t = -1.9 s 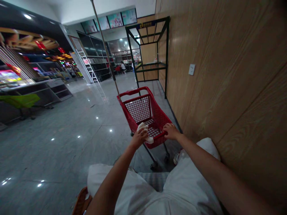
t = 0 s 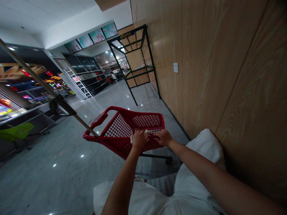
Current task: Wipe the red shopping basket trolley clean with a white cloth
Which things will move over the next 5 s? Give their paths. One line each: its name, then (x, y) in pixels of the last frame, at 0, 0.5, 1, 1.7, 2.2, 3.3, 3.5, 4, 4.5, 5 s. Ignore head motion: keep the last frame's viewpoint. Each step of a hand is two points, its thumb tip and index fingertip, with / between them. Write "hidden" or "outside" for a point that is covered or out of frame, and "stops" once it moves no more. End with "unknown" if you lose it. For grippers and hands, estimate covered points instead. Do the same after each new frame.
white cloth: (138, 136) (140, 137) (131, 139) (127, 138) (130, 139) (138, 139) (130, 140) (139, 138) (130, 139) (128, 138)
left hand: (147, 134)/(146, 131) (149, 140)/(148, 136) (144, 137)/(142, 136) (139, 138)/(138, 137) (139, 139)/(140, 135) (150, 135)/(149, 136) (140, 137)/(139, 137) (152, 135)/(151, 136) (143, 135)/(143, 136) (141, 136)/(141, 136)
right hand: (154, 138)/(156, 136) (154, 139)/(156, 137) (149, 136)/(149, 137) (152, 134)/(154, 134) (153, 135)/(154, 135) stops

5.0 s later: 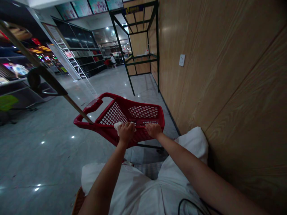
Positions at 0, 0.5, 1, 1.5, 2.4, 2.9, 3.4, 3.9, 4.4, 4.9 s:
white cloth: (121, 126) (120, 126) (128, 123) (126, 123) (134, 123) (129, 124) (117, 124) (125, 125) (117, 121) (106, 122)
left hand: (134, 126)/(134, 125) (133, 124)/(132, 124) (141, 122)/(141, 119) (136, 123)/(135, 120) (142, 124)/(142, 119) (139, 124)/(138, 120) (123, 125)/(122, 120) (129, 127)/(131, 121) (127, 125)/(128, 120) (114, 125)/(115, 120)
right hand: (145, 128)/(147, 127) (148, 124)/(150, 124) (146, 124)/(145, 120) (146, 121)/(145, 120) (148, 121)/(146, 120) (145, 122)/(144, 121) (144, 124)/(141, 122) (145, 131)/(139, 122) (145, 127)/(141, 121) (149, 126)/(143, 120)

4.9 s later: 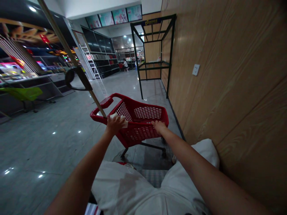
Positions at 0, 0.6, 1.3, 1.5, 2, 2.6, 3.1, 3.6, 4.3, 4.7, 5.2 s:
red shopping basket trolley: (134, 121) (138, 121) (144, 117) (146, 117) (150, 116) (153, 114) (151, 115) stops
white cloth: (118, 120) (125, 118) (114, 110) (121, 112) (145, 118) (142, 105) (135, 106) (134, 106) (139, 105) (124, 108) (133, 111)
left hand: (125, 124)/(126, 119) (126, 125)/(132, 122) (124, 114)/(123, 112) (130, 116)/(129, 112) (149, 116)/(151, 115) (149, 108)/(146, 104) (144, 106)/(143, 104) (144, 106)/(143, 106) (148, 107)/(148, 106) (133, 108)/(133, 108) (136, 106)/(135, 107)
right hand: (158, 130)/(152, 123) (164, 124)/(161, 120) (138, 123)/(131, 117) (134, 121)/(128, 113) (160, 115)/(153, 114) (144, 114)/(148, 115) (148, 118)/(152, 115) (150, 118)/(154, 114) (149, 117)/(153, 113) (150, 120)/(155, 114) (150, 120)/(154, 114)

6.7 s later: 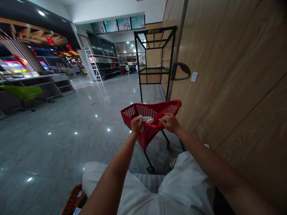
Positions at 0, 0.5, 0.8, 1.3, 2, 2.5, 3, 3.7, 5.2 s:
white cloth: (145, 121) (145, 122) (151, 122) (141, 124) (147, 123) (151, 124) (157, 122) (148, 124) (127, 134)
left hand: (142, 118)/(144, 121) (142, 120)/(144, 121) (150, 121)/(152, 122) (143, 122)/(143, 123) (149, 122)/(149, 122) (153, 122)/(153, 121) (159, 122)/(158, 121) (150, 124)/(150, 120) (131, 135)/(130, 131)
right hand: (159, 120)/(160, 126) (153, 126)/(153, 127) (159, 123)/(161, 125) (167, 120)/(170, 121) (165, 118)/(168, 120) (164, 119)/(167, 120) (164, 119)/(167, 121) (167, 117)/(170, 119) (165, 123)/(163, 115)

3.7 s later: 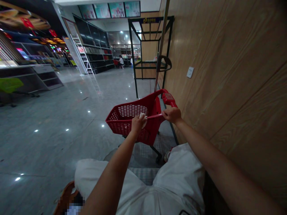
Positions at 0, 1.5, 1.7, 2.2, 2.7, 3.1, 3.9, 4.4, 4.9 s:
red shopping basket trolley: (141, 118) (144, 117) (144, 116) (147, 118) (147, 116) (150, 115) (150, 116) (149, 115) (146, 115)
white cloth: (143, 120) (122, 130) (124, 129) (128, 138) (130, 132) (143, 131) (132, 129) (142, 132) (144, 134)
left hand: (146, 120)/(145, 116) (126, 131)/(124, 127) (129, 129)/(128, 126) (130, 139)/(130, 134) (132, 136)/(132, 129) (145, 133)/(145, 129) (137, 132)/(138, 128) (144, 135)/(145, 131) (149, 136)/(149, 132)
right hand: (162, 112)/(165, 114) (160, 118)/(158, 111) (152, 124)/(151, 115) (150, 131)/(143, 125) (142, 138)/(137, 130) (153, 136)/(148, 130) (156, 138)/(152, 131) (157, 139)/(153, 132) (154, 140)/(149, 132)

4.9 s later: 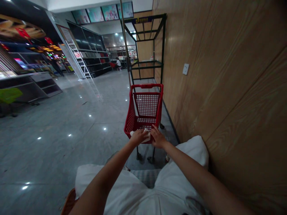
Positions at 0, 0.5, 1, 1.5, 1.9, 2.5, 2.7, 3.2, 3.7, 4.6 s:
red shopping basket trolley: (144, 116) (143, 115) (141, 116) (139, 117) (138, 116) (135, 117) (137, 117) (137, 116) (139, 114) (136, 104)
white cloth: (143, 135) (140, 136) (132, 136) (131, 138) (138, 138) (135, 139) (136, 138) (130, 139) (134, 135) (141, 117)
left hand: (148, 137)/(148, 132) (150, 137)/(150, 132) (139, 138)/(140, 134) (134, 139)/(135, 136) (149, 136)/(150, 132) (147, 135)/(148, 133) (141, 138)/(140, 135) (135, 139)/(135, 135) (138, 136)/(138, 131) (147, 119)/(145, 114)
right hand: (154, 141)/(148, 133) (153, 140)/(149, 132) (155, 138)/(150, 131) (156, 138)/(149, 132) (154, 137)/(150, 132) (150, 139)/(146, 131) (154, 137)/(148, 133) (138, 131)/(139, 132) (150, 130)/(151, 130) (146, 117)/(146, 117)

